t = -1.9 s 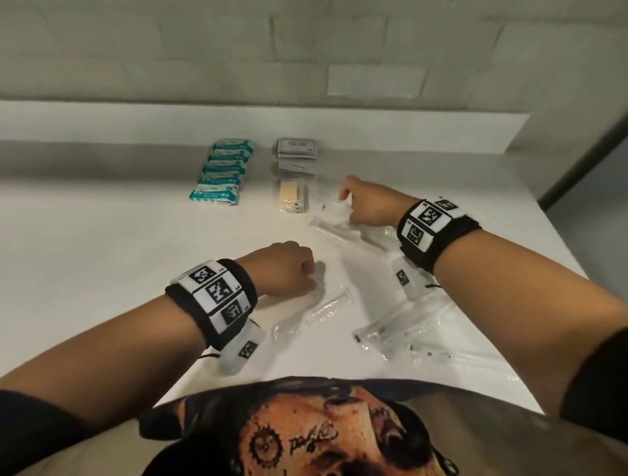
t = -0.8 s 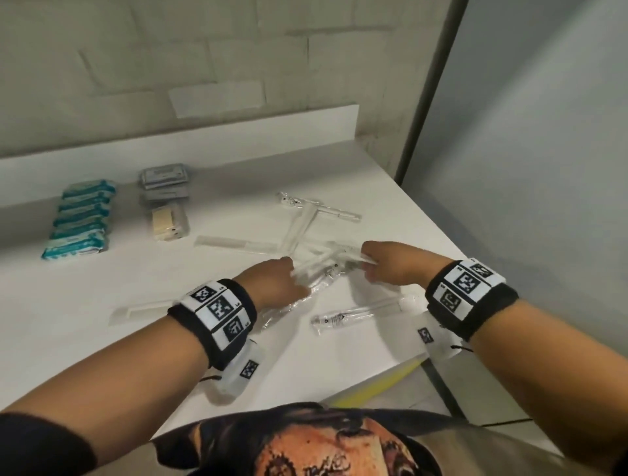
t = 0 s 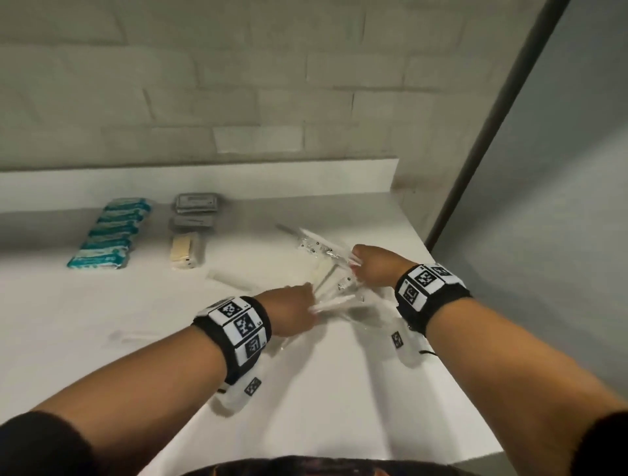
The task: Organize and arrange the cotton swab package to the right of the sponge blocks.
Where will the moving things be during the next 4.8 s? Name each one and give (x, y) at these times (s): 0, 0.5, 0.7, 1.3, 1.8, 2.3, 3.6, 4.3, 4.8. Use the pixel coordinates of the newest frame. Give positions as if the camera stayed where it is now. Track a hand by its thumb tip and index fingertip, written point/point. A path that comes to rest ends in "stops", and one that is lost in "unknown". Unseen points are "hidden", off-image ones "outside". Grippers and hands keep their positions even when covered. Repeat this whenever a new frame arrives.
clear cotton swab package: (332, 290) (334, 291) (284, 250) (275, 240) (259, 243) (273, 224) (274, 228) (269, 227) (245, 218)
clear cotton swab package: (336, 302) (341, 297) (293, 255) (286, 236) (281, 225) (299, 232) (295, 229) (284, 226) (254, 217)
clear cotton swab package: (343, 299) (342, 289) (313, 240) (315, 234) hidden hidden hidden hidden hidden
clear cotton swab package: (329, 247) (324, 237) (331, 231) (325, 215) (318, 212) stops
left hand: (332, 316)/(307, 305) (330, 312)/(307, 319) (272, 270)/(259, 274) (276, 253)/(258, 231) (247, 258)/(267, 248) (270, 222)/(275, 213) (274, 260)/(276, 249) (282, 264)/(281, 241) (247, 244)/(250, 230)
right hand: (356, 267)/(357, 265) (348, 248)/(338, 233) (341, 235)/(335, 220) (334, 230)/(332, 219) (297, 245)/(298, 240) (311, 250)/(303, 241) (299, 244)/(308, 241) (290, 240)/(285, 238) (259, 235)/(253, 223)

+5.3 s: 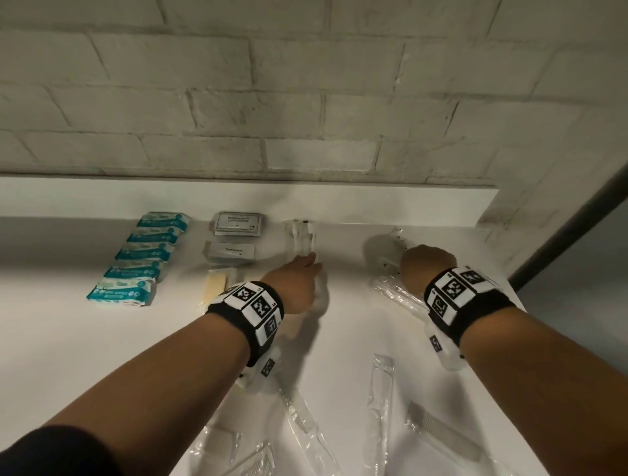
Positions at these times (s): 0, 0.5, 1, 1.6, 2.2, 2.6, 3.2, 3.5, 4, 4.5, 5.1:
clear cotton swab package: (402, 297) (353, 262) (322, 258) stops
clear cotton swab package: hidden hidden hidden (391, 288) (357, 269) (355, 261) (352, 261) (337, 256) stops
clear cotton swab package: (404, 243) (404, 243) (404, 243) (404, 243) (404, 243) (404, 243) (404, 243) (406, 238) (402, 258) (368, 261) (350, 258)
left hand: (312, 287)/(320, 258) (307, 290)/(318, 261) (313, 285)/(321, 256) (319, 289)/(327, 277) (319, 288)/(330, 270) (315, 286)/(327, 269) (315, 288)/(326, 273) (328, 286)/(339, 256) (337, 288)/(343, 266) (336, 288)/(342, 266) (343, 296)/(346, 263)
right hand: (409, 269)/(414, 272) (336, 264)/(349, 243) (354, 278)/(327, 258) (372, 268)/(379, 269) (369, 266)/(350, 263) (370, 270)/(367, 247) (363, 270)/(356, 264) (377, 257)/(374, 244) (406, 259)/(408, 253) (363, 276)/(369, 262) (362, 270)/(357, 245)

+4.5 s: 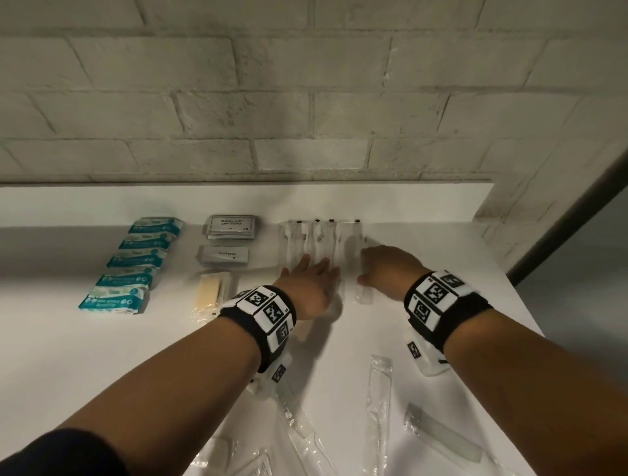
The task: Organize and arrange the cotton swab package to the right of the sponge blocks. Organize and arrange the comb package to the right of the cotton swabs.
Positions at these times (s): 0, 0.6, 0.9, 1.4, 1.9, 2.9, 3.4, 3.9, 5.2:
clear cotton swab package: (361, 261) (345, 259) (345, 255) (345, 250) stops
wrapped white comb: (214, 454) (214, 454) (214, 454) (214, 454) hidden hidden (222, 449) (254, 380) (401, 299)
wrapped white comb: (255, 465) (255, 465) (255, 465) (255, 465) (255, 465) (255, 465) (226, 454) (304, 384) (465, 308)
wrapped white comb: (449, 438) (449, 438) (449, 438) hidden hidden (443, 425) (388, 418) (330, 412) (473, 394)
wrapped white comb: (304, 436) (304, 436) (304, 436) (304, 436) (300, 403) (324, 374) (219, 404) (248, 383) (427, 391)
wrapped white comb: (377, 416) (377, 416) (377, 416) (377, 416) (359, 415) (429, 380) (248, 435) (319, 391) (488, 429)
left hand: (332, 289)/(337, 267) (338, 297)/(341, 263) (346, 301)/(342, 260) (288, 433)/(313, 386) (293, 433)/(298, 390) (283, 397)/(289, 391) outside/(187, 419) (202, 442)/(204, 410) (398, 296)/(422, 294)
right hand: (358, 276)/(364, 262) (357, 269)/(352, 245) unknown

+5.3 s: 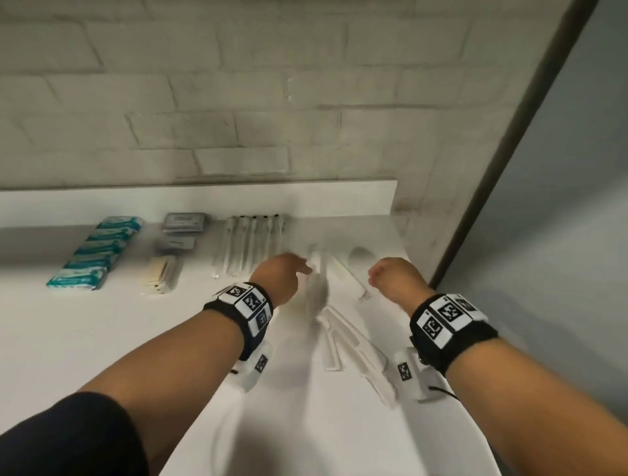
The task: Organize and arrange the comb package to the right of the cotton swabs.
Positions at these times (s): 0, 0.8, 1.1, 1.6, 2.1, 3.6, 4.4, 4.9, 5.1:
wrapped white comb: (314, 275) (307, 240) (308, 240) (309, 241) (310, 234) stops
wrapped white comb: (345, 275) (326, 241) (326, 241) (329, 229) stops
wrapped white comb: (358, 341) (358, 341) (358, 341) (362, 323) (373, 301) (348, 229) stops
wrapped white comb: (330, 343) (330, 343) (330, 343) (330, 343) (330, 343) (334, 328) (364, 250) stops
left hand: (288, 271)/(311, 268) (313, 270)/(308, 254) (313, 268)/(309, 250) (313, 267)/(309, 250) (332, 260)/(325, 247) (332, 264)/(323, 250) (345, 251)/(345, 245) (353, 262)/(346, 252) (353, 262)/(347, 252)
right hand: (372, 279)/(366, 276) (331, 267)/(328, 238) (326, 266)/(326, 231) (344, 313)/(342, 288) (375, 302)/(346, 272) (351, 312)/(336, 309) (382, 250)/(374, 239) (373, 261)/(367, 250) (373, 258)/(369, 249)

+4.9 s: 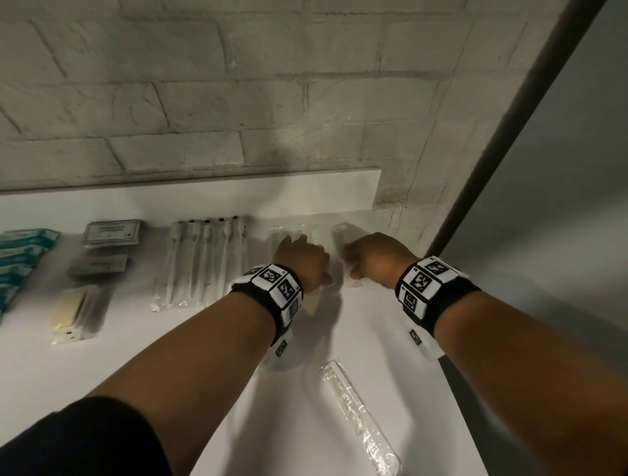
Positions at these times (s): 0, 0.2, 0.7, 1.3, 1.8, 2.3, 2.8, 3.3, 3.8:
wrapped white comb: (345, 255) (345, 255) (347, 250) (347, 250) (347, 250) (347, 250) (345, 252) (340, 253) (330, 257)
wrapped white comb: (361, 417) (361, 417) (359, 386) (374, 256) (371, 253) (375, 254) (364, 245) (359, 243) (350, 245)
left hand: (332, 276)/(322, 262) (331, 276)/(323, 261) (332, 277)/(321, 258) (331, 278)/(321, 261) (353, 273)/(346, 260) (354, 277)/(348, 264) (335, 277)/(328, 265) (324, 265)/(323, 247) (309, 275)/(305, 253)
right hand: (355, 274)/(348, 258) (355, 270)/(350, 256) (337, 381)/(325, 358) (372, 265)/(367, 252) (380, 266)/(369, 253) (381, 273)/(366, 253) (357, 286)/(351, 274) (351, 277)/(340, 265) (332, 286)/(321, 272)

